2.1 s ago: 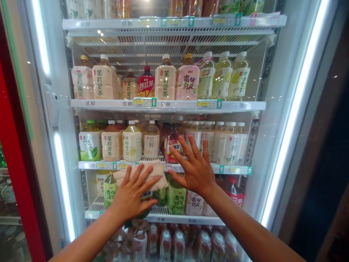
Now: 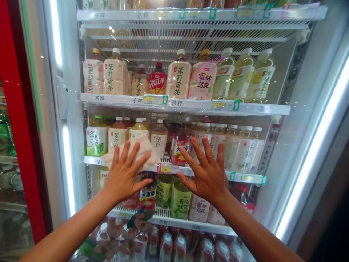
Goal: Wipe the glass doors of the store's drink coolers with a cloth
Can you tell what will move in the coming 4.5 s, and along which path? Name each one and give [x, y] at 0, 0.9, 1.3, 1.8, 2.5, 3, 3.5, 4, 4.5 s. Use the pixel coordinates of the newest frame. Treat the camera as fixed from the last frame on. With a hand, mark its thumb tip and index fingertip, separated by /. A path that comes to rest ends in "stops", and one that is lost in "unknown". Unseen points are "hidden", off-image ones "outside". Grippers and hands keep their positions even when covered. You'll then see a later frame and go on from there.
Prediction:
white wiping cloth: [132, 154] [173, 173] [205, 170] [191, 164] [183, 212] [180, 187] [180, 163] [189, 175] [187, 209]
left hand: [150, 180]/[150, 155] [139, 180]/[146, 163] [149, 176]/[153, 158] [151, 175]/[154, 158] [149, 194]/[150, 180] [147, 196]/[149, 184] stops
right hand: [177, 171]/[181, 149] [154, 190]/[163, 165] [181, 183]/[204, 163] [169, 178]/[188, 159] [173, 212]/[178, 198] [175, 200]/[173, 182] [170, 175]/[173, 156] [178, 186]/[184, 169] [176, 214]/[180, 199]

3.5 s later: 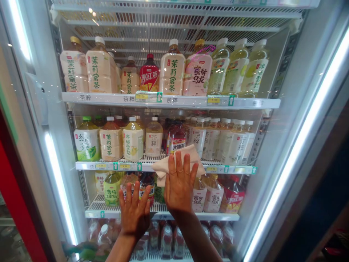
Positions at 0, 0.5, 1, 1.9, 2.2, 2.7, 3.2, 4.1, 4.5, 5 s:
white wiping cloth: [179, 164] [188, 176] [187, 207] [186, 167] [184, 196] [184, 195] [182, 177] [188, 197] [214, 202] [239, 163]
right hand: [169, 176]/[172, 158] [177, 186]/[183, 171] [176, 212]/[180, 198] [173, 176]/[178, 159] [173, 198]/[177, 184] [173, 196]/[178, 183] [169, 184]/[174, 169] [177, 201]/[183, 188] [198, 199]/[211, 189] [219, 169]/[237, 152]

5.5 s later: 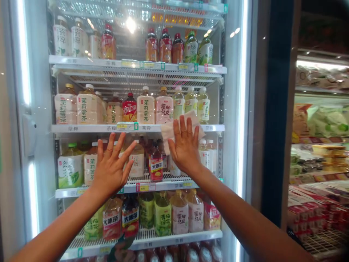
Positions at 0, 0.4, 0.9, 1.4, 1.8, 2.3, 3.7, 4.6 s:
white wiping cloth: [183, 130] [148, 151] [116, 163] [103, 159] [98, 128] [130, 111] [217, 112] [147, 159]
left hand: [132, 161]/[136, 143] [111, 158]/[112, 139] [88, 157]/[84, 138] [76, 157]/[69, 138] unknown
right hand: [169, 143]/[174, 123] [141, 162]/[134, 145] [112, 175]/[100, 157] [101, 170]/[88, 151] [96, 146]/[87, 122] [123, 130]/[120, 105] [198, 129]/[209, 103] [144, 175]/[138, 151]

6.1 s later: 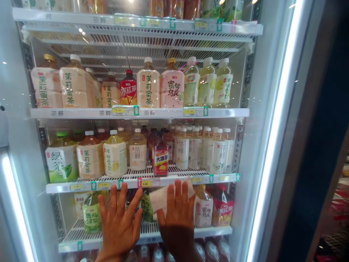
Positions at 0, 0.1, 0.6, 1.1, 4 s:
white wiping cloth: [172, 199] [171, 219] [174, 215] [176, 197] [174, 180]
left hand: [141, 208]/[139, 192] [141, 209]/[139, 194] [139, 211]/[140, 197] [140, 211]/[139, 196] [96, 219]/[101, 192]
right hand: [161, 206]/[171, 188] [159, 223]/[169, 204] [166, 222]/[173, 204] [165, 208]/[173, 188] [175, 188]/[165, 165]

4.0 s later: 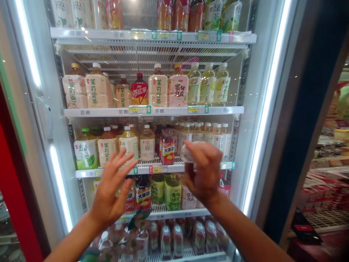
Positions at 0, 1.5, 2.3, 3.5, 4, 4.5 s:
white wiping cloth: [188, 153] [162, 163] [142, 202] [136, 142] [166, 157] [185, 158]
left hand: [135, 182]/[138, 164] [144, 192]/[143, 178] [124, 195]/[125, 182] [108, 167]/[106, 152] [142, 158]/[146, 141] [172, 155]/[182, 137]
right hand: [188, 160]/[185, 142] [141, 183]/[149, 158] [145, 228]/[133, 206] [137, 171]/[121, 148] [175, 188]/[157, 166] [193, 187]/[180, 164]

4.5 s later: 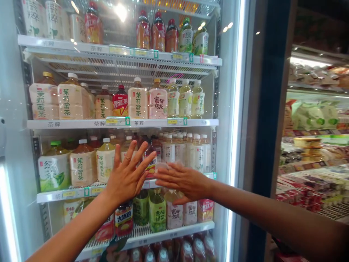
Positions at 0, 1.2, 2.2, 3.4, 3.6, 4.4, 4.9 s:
white wiping cloth: [164, 173] [200, 168] [133, 190] [113, 207] [118, 199] [117, 183] [123, 175]
left hand: [148, 171]/[156, 153] [167, 212]/[177, 193] [111, 238]/[111, 222] [116, 232]/[119, 212] [113, 211]/[125, 197] [120, 208]/[130, 183] [125, 205]/[133, 178]
right hand: [172, 206]/[156, 181] [179, 189]/[194, 168] [113, 209]/[122, 187] [139, 226]/[117, 204] [157, 202]/[144, 188] [159, 206]/[148, 190] [160, 206]/[148, 190]

